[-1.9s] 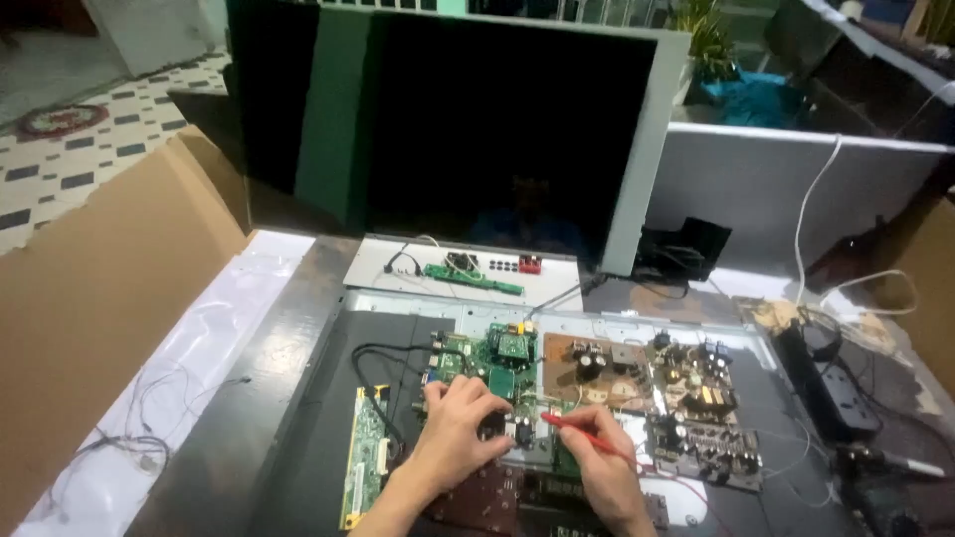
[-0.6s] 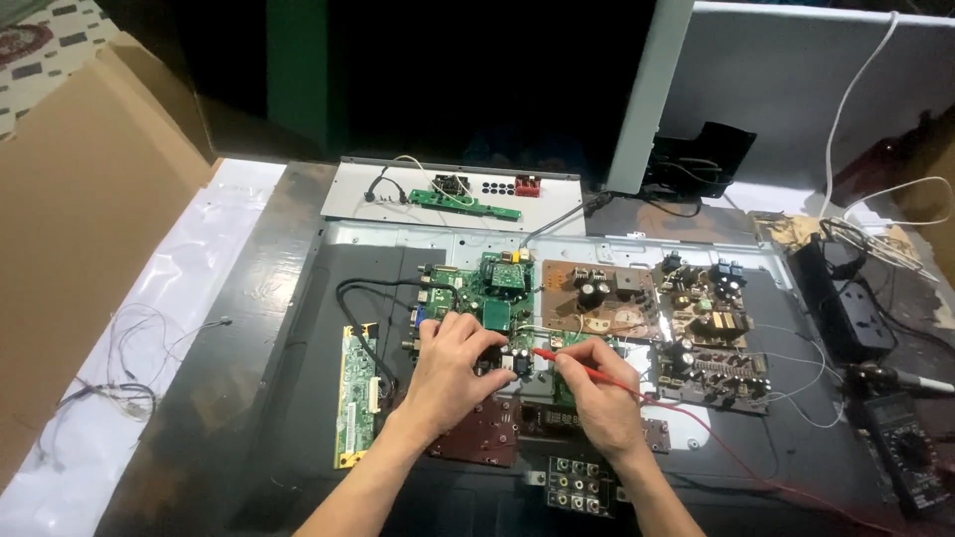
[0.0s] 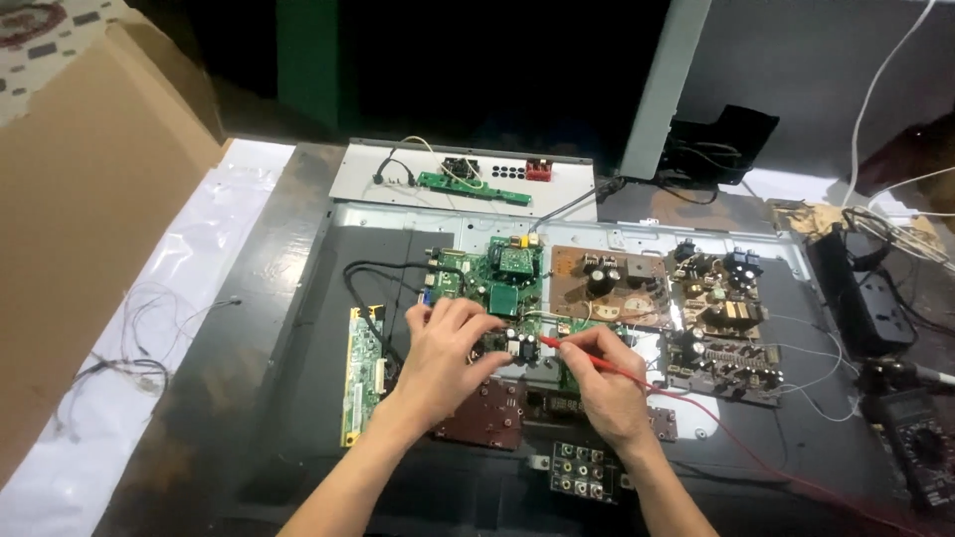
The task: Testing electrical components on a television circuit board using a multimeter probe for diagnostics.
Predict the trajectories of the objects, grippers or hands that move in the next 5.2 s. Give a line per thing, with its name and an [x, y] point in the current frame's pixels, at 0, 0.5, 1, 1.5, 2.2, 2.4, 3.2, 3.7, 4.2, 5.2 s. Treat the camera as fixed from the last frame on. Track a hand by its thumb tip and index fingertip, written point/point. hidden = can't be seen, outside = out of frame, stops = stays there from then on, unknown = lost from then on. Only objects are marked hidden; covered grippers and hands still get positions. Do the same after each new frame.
left hand: [510, 358]/[500, 328] [444, 343]/[445, 327] [433, 317]/[422, 283] [445, 326]/[430, 290] [439, 315]/[431, 286] [442, 322]/[431, 291] [514, 359]/[512, 331] stops
right hand: [563, 346]/[561, 354] [561, 346]/[556, 357] [562, 346]/[557, 356] [569, 342]/[564, 352] [570, 343]/[563, 352] [570, 342]/[566, 351] [572, 342]/[565, 352] [573, 344]/[570, 356] [581, 347]/[578, 364] [563, 343]/[558, 351]

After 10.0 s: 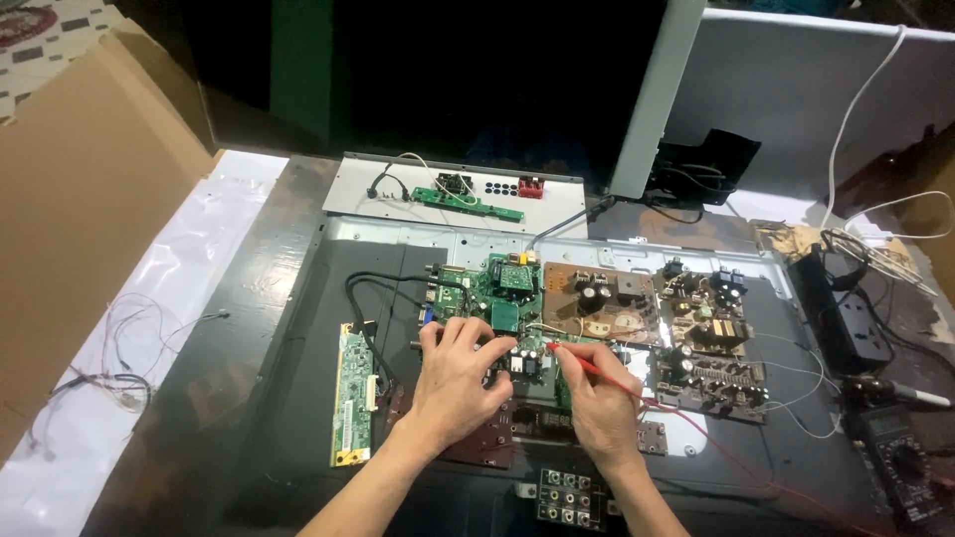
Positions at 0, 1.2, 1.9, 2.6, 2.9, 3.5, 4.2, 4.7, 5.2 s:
right hand: [562, 351]/[555, 350] [584, 346]/[571, 349] [581, 346]/[569, 349] [576, 350]/[561, 348] [570, 354]/[558, 346] [564, 357]/[549, 351] [572, 354]/[561, 348] stops

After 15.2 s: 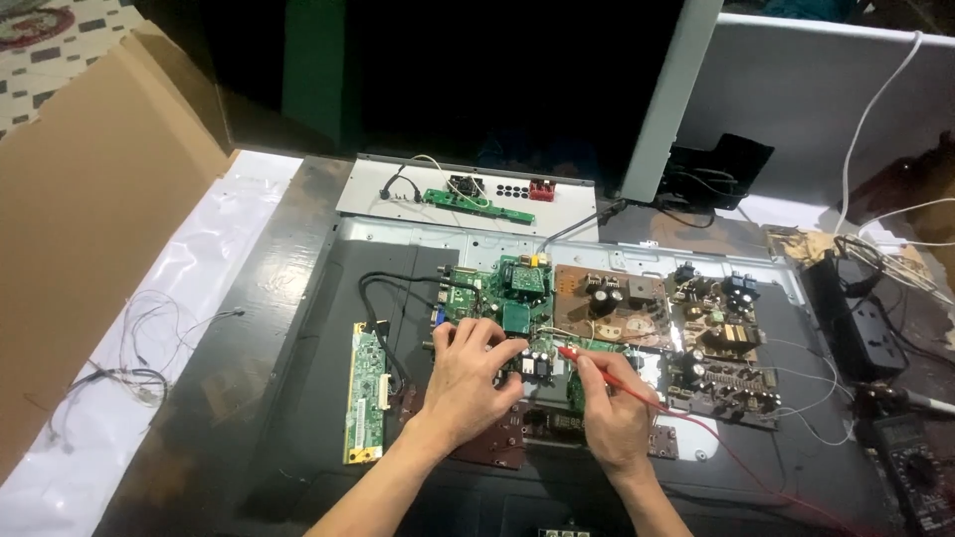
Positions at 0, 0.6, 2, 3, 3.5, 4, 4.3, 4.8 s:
right hand: [585, 360]/[572, 354] [575, 365]/[564, 356] [574, 366]/[565, 358] [590, 356]/[576, 360] [564, 364]/[556, 348] stops

